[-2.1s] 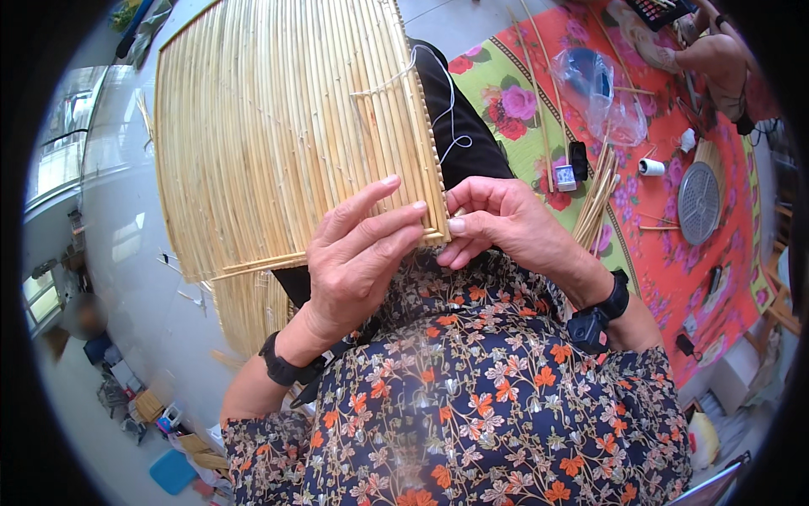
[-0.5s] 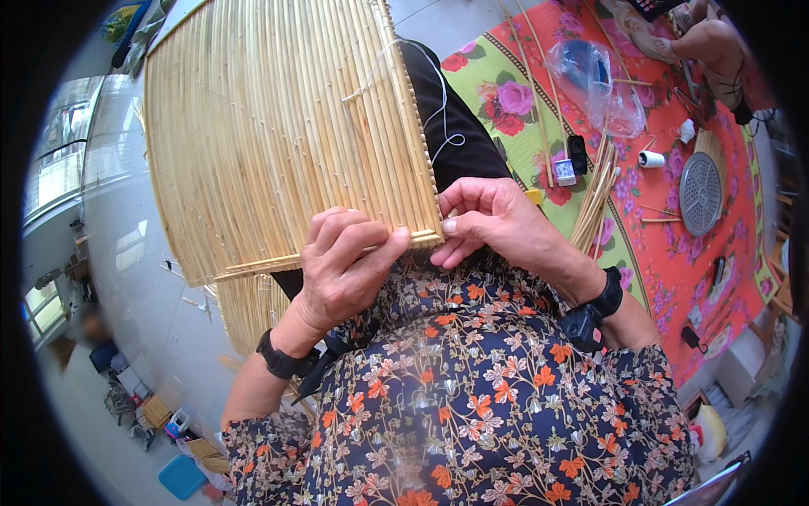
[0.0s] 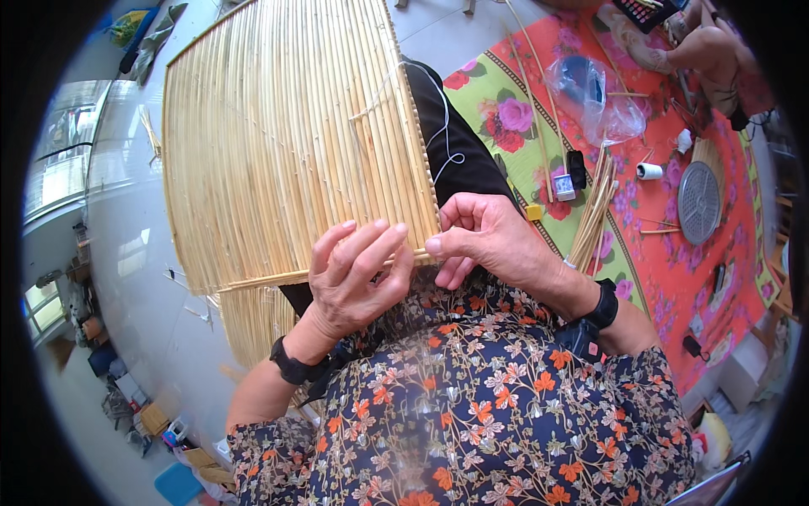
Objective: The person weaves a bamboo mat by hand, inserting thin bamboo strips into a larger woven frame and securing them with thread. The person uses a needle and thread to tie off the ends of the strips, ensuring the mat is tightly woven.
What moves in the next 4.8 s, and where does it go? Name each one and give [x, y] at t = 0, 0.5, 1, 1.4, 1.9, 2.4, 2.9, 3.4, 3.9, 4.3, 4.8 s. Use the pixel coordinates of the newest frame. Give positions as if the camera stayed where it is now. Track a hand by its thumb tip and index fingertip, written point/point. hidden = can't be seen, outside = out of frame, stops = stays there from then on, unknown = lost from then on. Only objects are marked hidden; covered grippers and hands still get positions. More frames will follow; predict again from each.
woven bamboo mat: [293, 145] [287, 138] [283, 146] [280, 152] [275, 160] [286, 169] [286, 158] [276, 154] [279, 153] [297, 162] [244, 146]
needle with white thread: [362, 115] [362, 115] [362, 115] [362, 115] [361, 125] [361, 134] [360, 144] [357, 148] [370, 96] [519, 159] [534, 179]
thin bamboo strips: [297, 277] [292, 283] [274, 295] [272, 304] [278, 299] [287, 297] [284, 300] [285, 304] [287, 303] [261, 304] [164, 305]
left hand: [400, 257]/[403, 260] [405, 256]/[404, 233] [384, 267]/[389, 246] [387, 287]/[388, 271] [394, 283]/[400, 261] [400, 280]/[404, 259] [415, 296]/[430, 284] [415, 298]/[430, 291] [420, 294]/[431, 284] [399, 302]/[411, 294] [290, 284]/[268, 290]
right hand: [428, 237]/[434, 236] [423, 240]/[426, 241] [473, 183]/[464, 176] [449, 160]/[438, 147] [376, 159]/[371, 146] [375, 154]/[380, 143] [376, 128]/[358, 120] [381, 146]/[375, 136] [365, 117]/[373, 107] [558, 143]/[542, 137] [574, 165]/[568, 160]

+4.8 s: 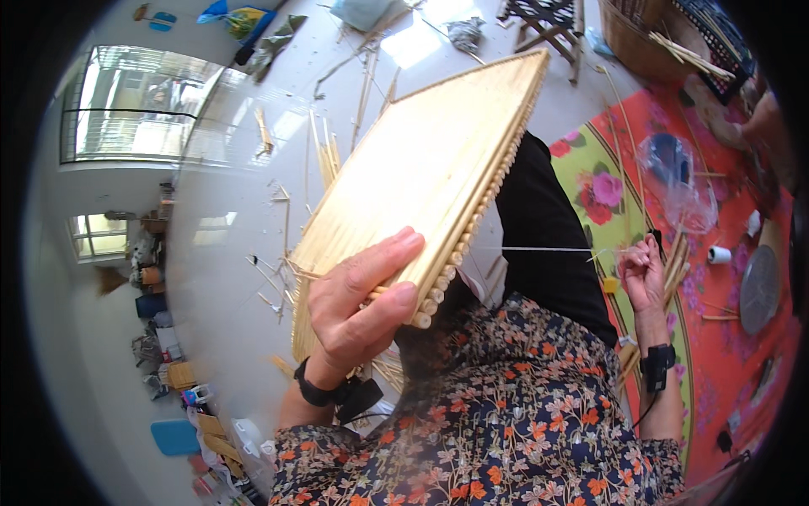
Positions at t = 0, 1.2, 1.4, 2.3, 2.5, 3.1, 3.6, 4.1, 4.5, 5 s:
woven bamboo mat: [411, 177] [415, 215] [415, 218] [425, 210] [414, 195] [356, 134] [344, 129] [345, 131] [360, 132] [398, 175]
needle with white thread: [614, 250] [484, 320] [481, 322] [539, 286] [521, 290] [343, 205] [320, 195] [323, 195] [337, 199] hidden
thin bamboo strips: [307, 275] [347, 301] [347, 299] [338, 295] [302, 282] hidden hidden hidden hidden [293, 277]
left hand: [418, 290]/[411, 285] [465, 328]/[441, 315] [461, 330]/[441, 316] [454, 329]/[450, 320] [411, 308]/[401, 295] [290, 259]/[231, 227] [281, 255]/[224, 226] [278, 261]/[222, 227] [296, 262]/[237, 233] [403, 321]/[389, 300]
right hand: [650, 241]/[646, 235] [489, 329]/[500, 311] [487, 332]/[500, 314] [543, 290]/[546, 292] [533, 273]/[528, 276] [377, 221]/[365, 209] [358, 207]/[339, 199] [367, 209]/[346, 199] [372, 210]/[353, 201] [483, 265]/[463, 261]

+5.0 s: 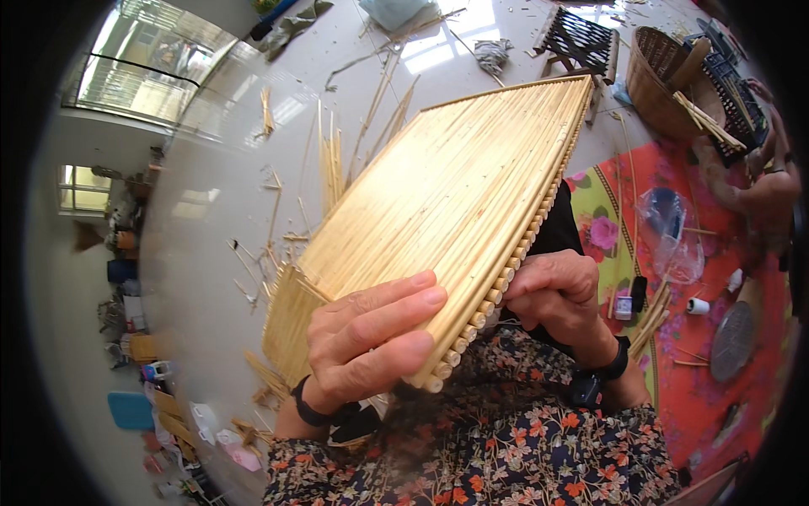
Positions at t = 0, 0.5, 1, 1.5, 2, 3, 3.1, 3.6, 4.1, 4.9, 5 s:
woven bamboo mat: [449, 202] [448, 231] [449, 233] [462, 241] [459, 240] [564, 199] [568, 195] [578, 183] [575, 188] [571, 197] [566, 194]
thin bamboo strips: [316, 291] [329, 304] [339, 309] [356, 313] [358, 312] [448, 260] [454, 250] [464, 236] [460, 244] [458, 255] [457, 255]
left hand: [426, 349]/[427, 333] [446, 378]/[448, 362] [463, 376]/[470, 363] [482, 390]/[493, 375] [486, 378]/[504, 368] [571, 303]/[599, 278] [572, 296]/[600, 268] [580, 282]/[605, 256] [575, 293]/[597, 270] [573, 302]/[596, 282] [571, 294]/[597, 276]
right hand: [506, 302]/[490, 296] [518, 317]/[507, 320] [521, 316]/[514, 329] [525, 335]/[516, 336] [531, 326]/[518, 332] [612, 277]/[614, 266] [613, 270]/[618, 260] [615, 260]/[624, 258] [612, 264]/[621, 261] [629, 267]/[632, 266] [627, 269]/[633, 266]

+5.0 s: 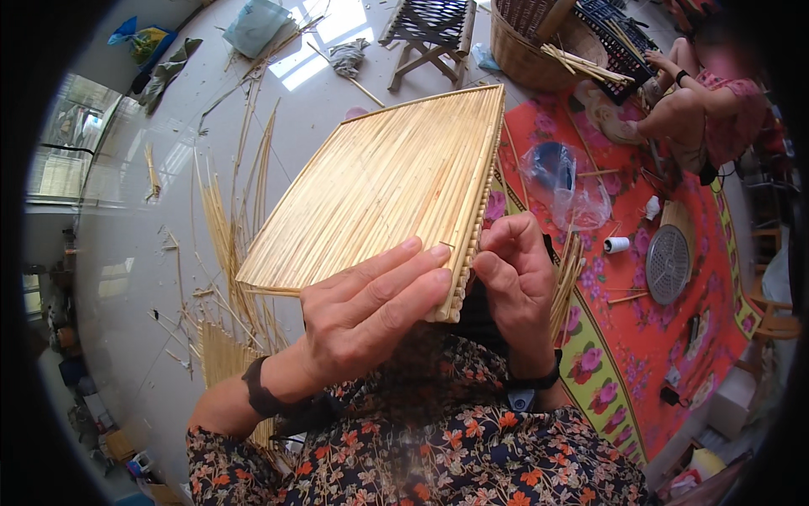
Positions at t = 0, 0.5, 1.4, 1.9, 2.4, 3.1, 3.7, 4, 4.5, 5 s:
woven bamboo mat: [386, 194] [365, 201] [331, 203] [351, 204] [360, 195] [359, 182] [364, 182] [359, 184] [373, 182] [359, 194]
thin bamboo strips: [286, 292] [292, 295] [312, 307] [313, 304] [332, 300] [340, 304] [337, 303] [346, 297] [314, 318] [311, 306]
left hand: [424, 294]/[441, 270] [410, 284]/[429, 266] [419, 320]/[430, 303] [412, 309]/[431, 290] [428, 306]/[433, 274] [450, 287]/[428, 285] [433, 295]/[414, 299] [421, 316]/[404, 320] [398, 318]/[415, 289] [412, 336]/[424, 303]
right hand: [480, 251]/[489, 244] [508, 231]/[508, 217] [420, 280]/[414, 254] [487, 236]/[473, 228] [438, 297]/[437, 274] [429, 296]/[435, 291] [415, 302]/[422, 297] [425, 297]/[431, 287] [424, 300]/[421, 285] [465, 281]/[483, 269]

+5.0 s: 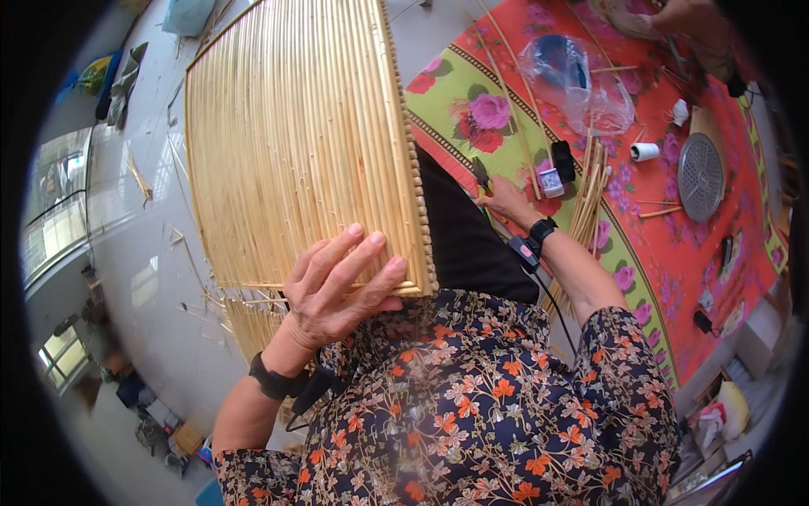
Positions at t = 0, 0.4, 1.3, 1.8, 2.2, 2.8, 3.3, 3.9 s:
needle with white thread: hidden hidden hidden hidden hidden hidden [494, 182] [500, 203]
yellow-green handled pliers: [487, 185] [485, 185] [530, 274] [527, 250] [537, 247] [541, 246] [545, 245] [545, 266]
thin bamboo strips: [278, 293] [292, 276] [341, 253] [355, 248] [359, 247] [366, 245] stops
left hand: [399, 299]/[404, 262] [411, 292]/[424, 264] [448, 235]/[469, 209] [453, 233]/[472, 206] [457, 233]/[476, 204] [461, 236]/[485, 203] stops
right hand: [476, 200]/[495, 184] [482, 197]/[492, 185] [512, 289]/[508, 280] [510, 280]/[504, 259] [512, 269]/[519, 270] [514, 267]/[521, 270] [517, 265]/[527, 265] [517, 288]/[533, 294]

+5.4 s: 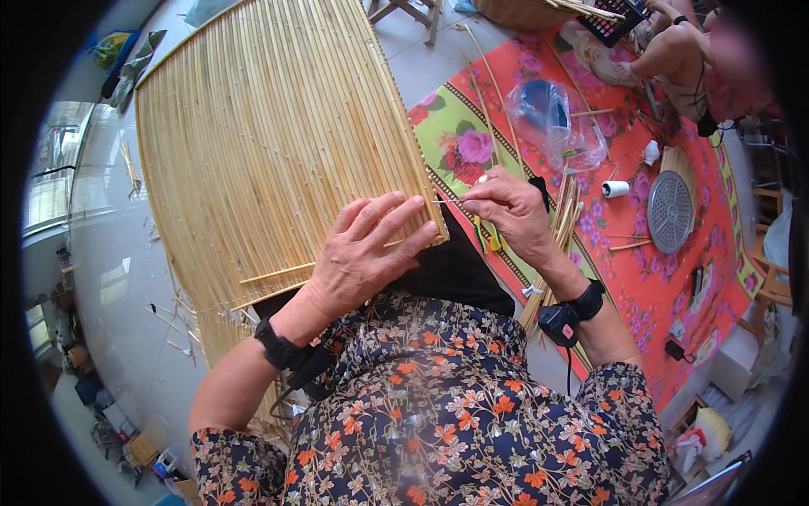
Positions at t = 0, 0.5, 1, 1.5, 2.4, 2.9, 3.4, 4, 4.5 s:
woven bamboo mat: [278, 152] [266, 158] [265, 166] [268, 185] [272, 188] [273, 198] [274, 218] [274, 230] [270, 234]
needle with white thread: [451, 201] [439, 179] outside [417, 224] [423, 220] [402, 241] [409, 273] [369, 285] [356, 303]
thin bamboo strips: [308, 272] [305, 273] [296, 277] [280, 272] [285, 274] [261, 280] [248, 280] [240, 290] [237, 291]
left hand: [408, 261]/[435, 229] [398, 247]/[426, 222] [384, 253]/[413, 231] [372, 272]/[395, 237] [367, 282]/[374, 270] [345, 295]/[345, 292] [340, 302]/[339, 308] [334, 321]/[334, 320] [329, 326]/[333, 325]
right hand: [467, 206]/[462, 200] [443, 130]/[440, 138] unknown

